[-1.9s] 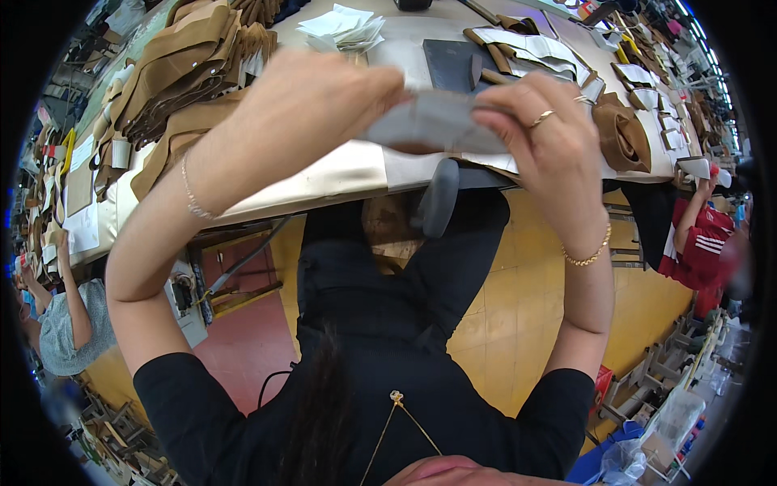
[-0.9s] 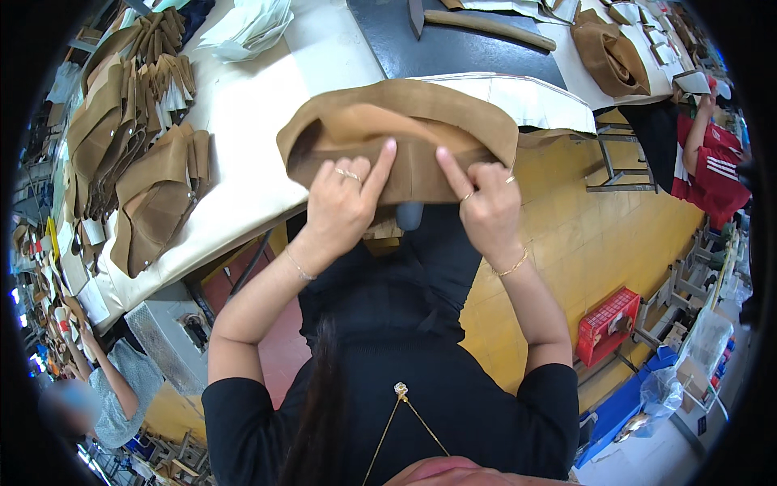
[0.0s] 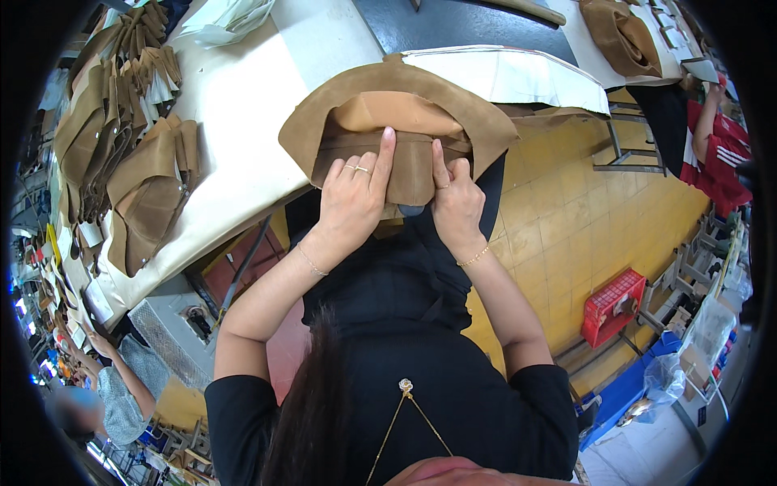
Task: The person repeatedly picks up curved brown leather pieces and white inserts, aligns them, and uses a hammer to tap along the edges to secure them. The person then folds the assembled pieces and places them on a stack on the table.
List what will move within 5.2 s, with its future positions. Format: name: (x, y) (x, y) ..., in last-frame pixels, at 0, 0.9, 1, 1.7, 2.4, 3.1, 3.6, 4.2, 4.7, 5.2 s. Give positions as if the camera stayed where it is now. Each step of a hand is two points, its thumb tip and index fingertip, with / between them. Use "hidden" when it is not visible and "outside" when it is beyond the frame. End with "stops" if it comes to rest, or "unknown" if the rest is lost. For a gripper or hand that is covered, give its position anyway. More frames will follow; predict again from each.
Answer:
wooden-handled hammer: (504, 5) (504, 5) (504, 5) (504, 5) outside (476, 120) (456, 152) (458, 169) (493, 210) (452, 199)
left hand: (375, 178)/(387, 127) (429, 196)/(380, 135) (429, 207)/(382, 138) (434, 220)/(384, 145) (434, 195)/(383, 138) stops
right hand: (442, 177)/(431, 135) (444, 166)/(441, 135) (426, 164)/(437, 139) (421, 153)/(437, 142) outside (476, 141)/(472, 115) (469, 168)/(465, 155) (458, 186)/(456, 152) (463, 212)/(470, 168) (449, 213)/(445, 175)

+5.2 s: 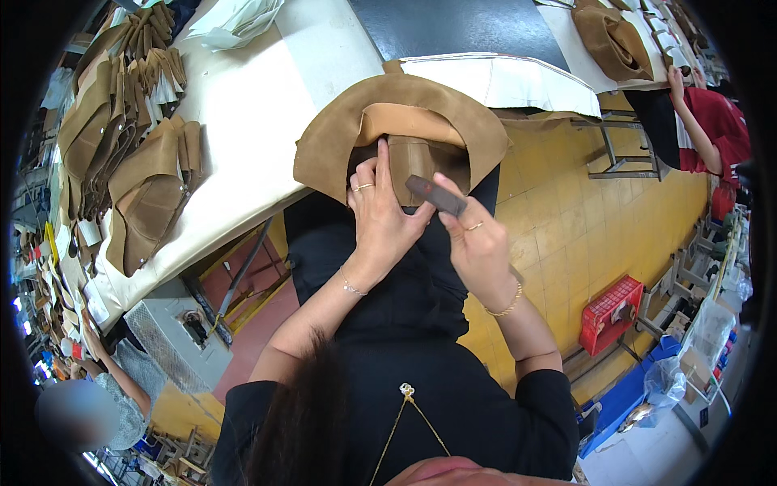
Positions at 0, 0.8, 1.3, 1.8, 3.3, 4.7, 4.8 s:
curved brown suede shoe upper: (401, 134) (396, 136) (391, 136) (397, 135) (397, 135) (395, 124) (409, 118)
wooden-handled hammer: (447, 200) (464, 239) (482, 113) (486, 170) (465, 229) (482, 19) (482, 19)
left hand: (428, 202)/(378, 141) (429, 201)/(380, 141) (433, 196)/(381, 140) (434, 195)/(384, 140) (430, 198)/(381, 142) (409, 179)/(405, 133) (407, 191)/(401, 130)
right hand: (444, 215)/(440, 178) (450, 233)/(437, 194) (450, 155)/(436, 107) (458, 145)/(449, 136) (454, 230)/(439, 199) (428, 125)/(419, 78) (415, 196)/(414, 136)

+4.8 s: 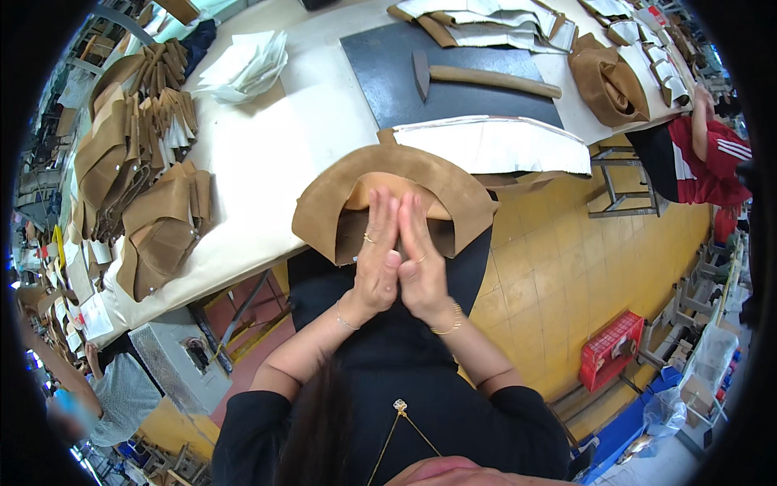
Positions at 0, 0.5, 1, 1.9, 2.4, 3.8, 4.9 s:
curved brown suede shoe upper: (395, 194) (391, 203) (396, 208) (145, 241) stops
small white insert: hidden hidden hidden hidden hidden (221, 68) (60, 259)
left hand: (395, 255)/(392, 196) (378, 298)/(378, 249) (306, 234)/(321, 224) (140, 289)/(123, 289) (214, 63)/(201, 58) (227, 69)/(229, 71) (76, 251)/(61, 229)
right hand: (400, 262)/(403, 205) (434, 278)/(417, 242) (522, 213)/(505, 201) (226, 184)/(235, 170) (338, 205)/(337, 184) (460, 410)/(457, 398) (460, 403)/(454, 394)

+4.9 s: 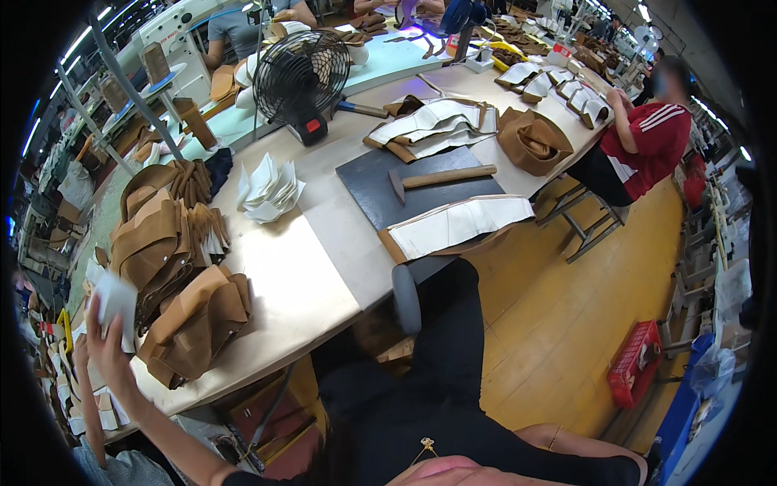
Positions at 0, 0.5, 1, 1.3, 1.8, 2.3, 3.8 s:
small white insert: (115, 306) (171, 450) (172, 434) (170, 434) (174, 434) (176, 439) (196, 426)
brown leather piece with white lining: (458, 225) (458, 225) (458, 225) (458, 225) (458, 225) (458, 225) (382, 229)
left hand: (114, 318)/(98, 294) (166, 450)/(158, 450) (165, 433)/(159, 434) (163, 434)/(161, 434) (168, 432)/(162, 435) (171, 436)/(164, 441) (290, 243)/(278, 238)
right hand: (500, 447)/(491, 444) (486, 461)/(475, 456) (493, 456)/(483, 447) (494, 454)/(485, 444) (491, 452)/(481, 442) (491, 453)/(484, 439) (492, 461)/(476, 448)

